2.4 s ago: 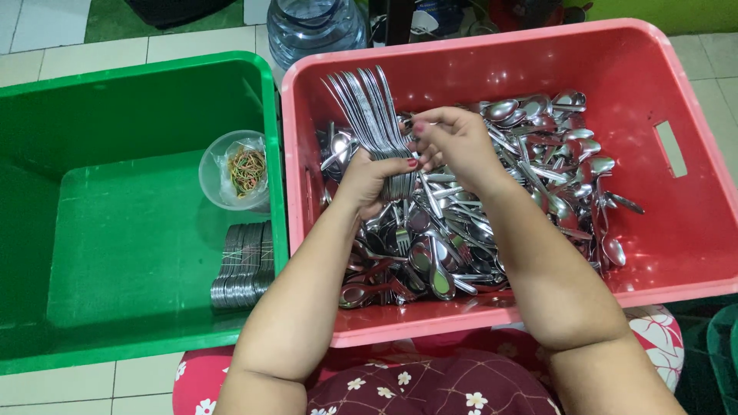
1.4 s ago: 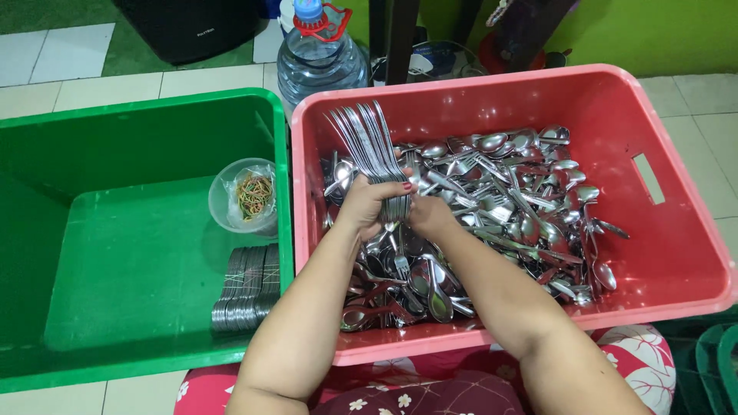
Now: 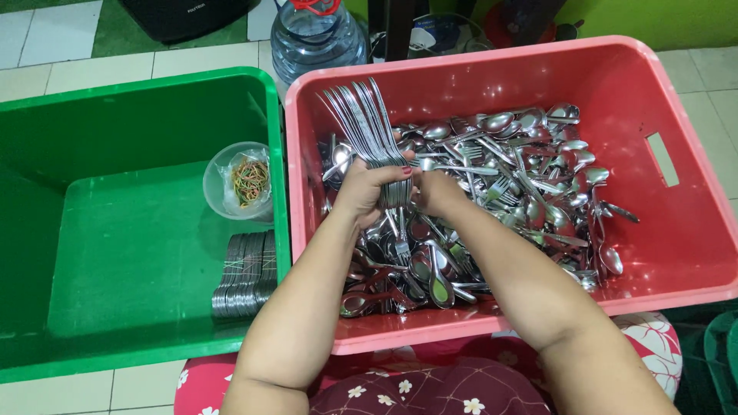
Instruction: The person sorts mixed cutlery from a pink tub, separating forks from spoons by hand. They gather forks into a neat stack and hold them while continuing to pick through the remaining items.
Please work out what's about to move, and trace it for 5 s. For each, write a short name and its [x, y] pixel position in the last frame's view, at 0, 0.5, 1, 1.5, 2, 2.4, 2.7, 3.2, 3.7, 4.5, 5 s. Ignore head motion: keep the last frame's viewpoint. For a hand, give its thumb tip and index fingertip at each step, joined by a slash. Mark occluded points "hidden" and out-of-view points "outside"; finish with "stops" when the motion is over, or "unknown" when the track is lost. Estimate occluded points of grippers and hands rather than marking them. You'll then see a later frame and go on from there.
bunch of steel forks: [372, 141] [375, 143] [380, 145] [398, 157] [430, 178] [433, 185] [439, 192] [447, 183] [430, 164] [432, 163] [431, 157]
single steel fork: hidden hidden [459, 129] [427, 147] hidden hidden hidden hidden hidden hidden hidden
left hand: [409, 171]/[397, 147] [413, 171]/[404, 146] [413, 174]/[403, 143] [424, 197]/[418, 171] [443, 231]/[440, 202] [441, 242]/[446, 215] [450, 246]/[455, 220] [457, 249]/[453, 227] [433, 241]/[435, 222] [443, 238]/[436, 202] [453, 221]/[441, 188]
right hand: [415, 194]/[418, 196] [412, 203]/[415, 198] [451, 135]/[441, 130] [422, 155]/[418, 142] [414, 148]/[423, 118] [425, 148]/[422, 111] [441, 117]/[433, 135] [445, 123]/[435, 123] [401, 163]/[402, 180] [465, 120]/[434, 110] [464, 118]/[463, 98]

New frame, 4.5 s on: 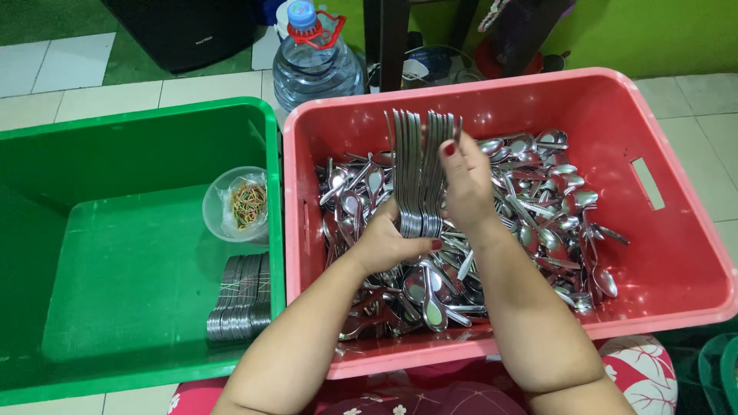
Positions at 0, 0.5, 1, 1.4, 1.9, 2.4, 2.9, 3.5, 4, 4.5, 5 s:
left hand: [432, 255]/[425, 220] [440, 239]/[429, 207] [436, 242]/[422, 212] [437, 240]/[422, 211] [437, 239]/[425, 201] [438, 237]/[424, 203] [434, 235]/[425, 197] [429, 238]/[421, 203] [434, 234]/[423, 199] [428, 234]/[417, 201] [426, 231]/[418, 201]
right hand: [448, 142]/[420, 133] [448, 140]/[447, 122] [439, 142]/[447, 121] [436, 138]/[446, 110] [437, 143]/[458, 137] [443, 140]/[471, 133] [450, 137]/[476, 133] [451, 136]/[461, 124] [436, 141]/[442, 133] [430, 149]/[461, 152] [427, 150]/[466, 150]

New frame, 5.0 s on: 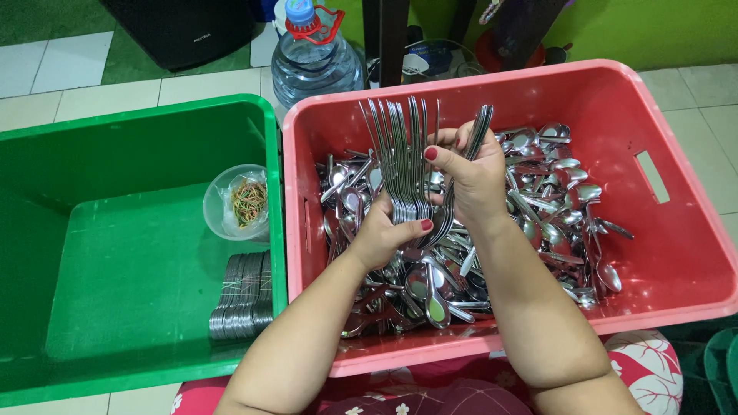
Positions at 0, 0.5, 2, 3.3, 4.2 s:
right hand: [426, 147]/[466, 146] [427, 151]/[456, 126] [443, 135]/[444, 131] [440, 139]/[444, 132] [428, 144]/[437, 129]

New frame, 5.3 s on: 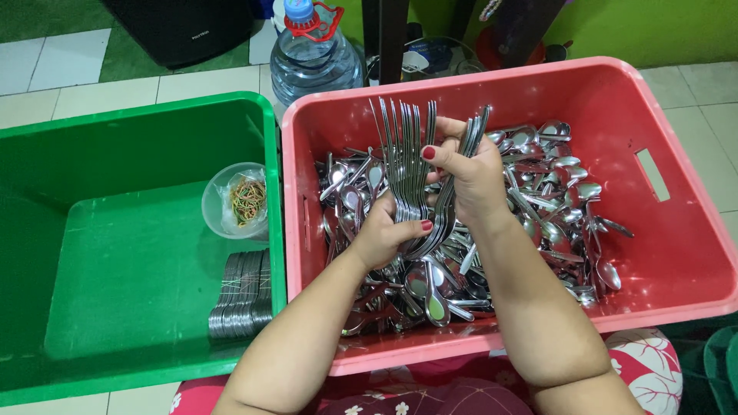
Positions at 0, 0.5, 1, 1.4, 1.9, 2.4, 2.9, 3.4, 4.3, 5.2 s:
left hand: [430, 229]/[425, 201] [431, 225]/[426, 190] [426, 227]/[421, 198] [427, 226]/[421, 198] [428, 225]/[420, 195] [431, 225]/[424, 191] [431, 225]/[425, 189] [429, 223]/[421, 194] [434, 223]/[431, 184] [445, 234]/[429, 199]
right hand: [428, 145]/[440, 125] [432, 137]/[439, 125] [432, 145]/[448, 134] [424, 145]/[435, 123] [432, 131]/[438, 123] [433, 137]/[444, 130] [430, 143]/[454, 141] [440, 144]/[453, 137] [433, 132]/[438, 130] [445, 129]/[439, 128]

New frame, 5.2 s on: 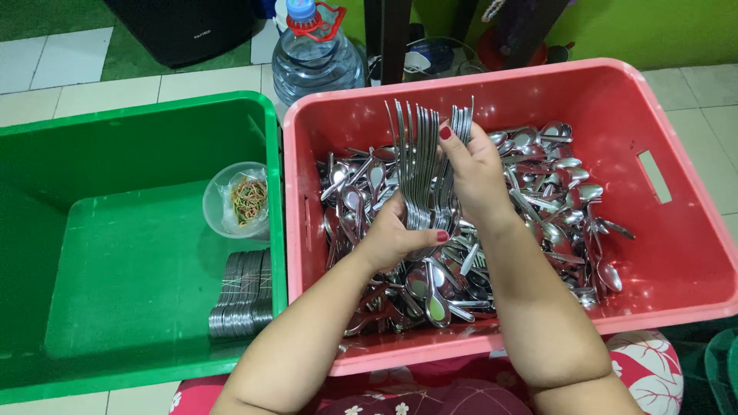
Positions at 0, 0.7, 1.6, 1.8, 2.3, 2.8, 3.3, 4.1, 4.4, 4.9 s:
left hand: [445, 234]/[430, 199] [430, 217]/[421, 196] [431, 224]/[422, 196] [433, 224]/[423, 195] [431, 223]/[422, 195] [433, 223]/[424, 195] [436, 226]/[428, 193] [431, 223]/[422, 182] [429, 221]/[420, 174] [426, 225]/[422, 172]
right hand: [446, 128]/[440, 127] [425, 140]/[431, 134] [419, 152]/[427, 134] [421, 156]/[433, 140] [417, 158]/[439, 145] [419, 160]/[441, 145] [421, 158]/[426, 137] [424, 150]/[429, 136] [425, 150]/[433, 134] [435, 153]/[441, 142]

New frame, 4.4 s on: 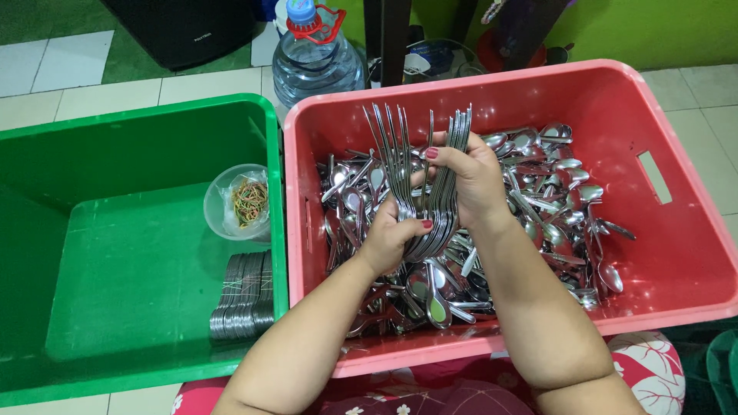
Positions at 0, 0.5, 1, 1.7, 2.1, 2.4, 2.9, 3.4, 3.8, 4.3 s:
left hand: [431, 223]/[422, 176] [427, 228]/[424, 174] [428, 230]/[425, 186] [429, 229]/[428, 184] [425, 224]/[425, 191] [431, 220]/[432, 187] [429, 222]/[430, 195] [427, 227]/[427, 189] [423, 225]/[423, 182] [424, 227]/[426, 178]
right hand: [427, 153]/[435, 136] [437, 155]/[443, 145] [437, 159]/[430, 137] [442, 135]/[439, 146] [427, 154]/[443, 146] [424, 154]/[433, 133] [429, 152]/[434, 138] [426, 156]/[440, 143] [422, 154]/[441, 145] [429, 159]/[445, 144]

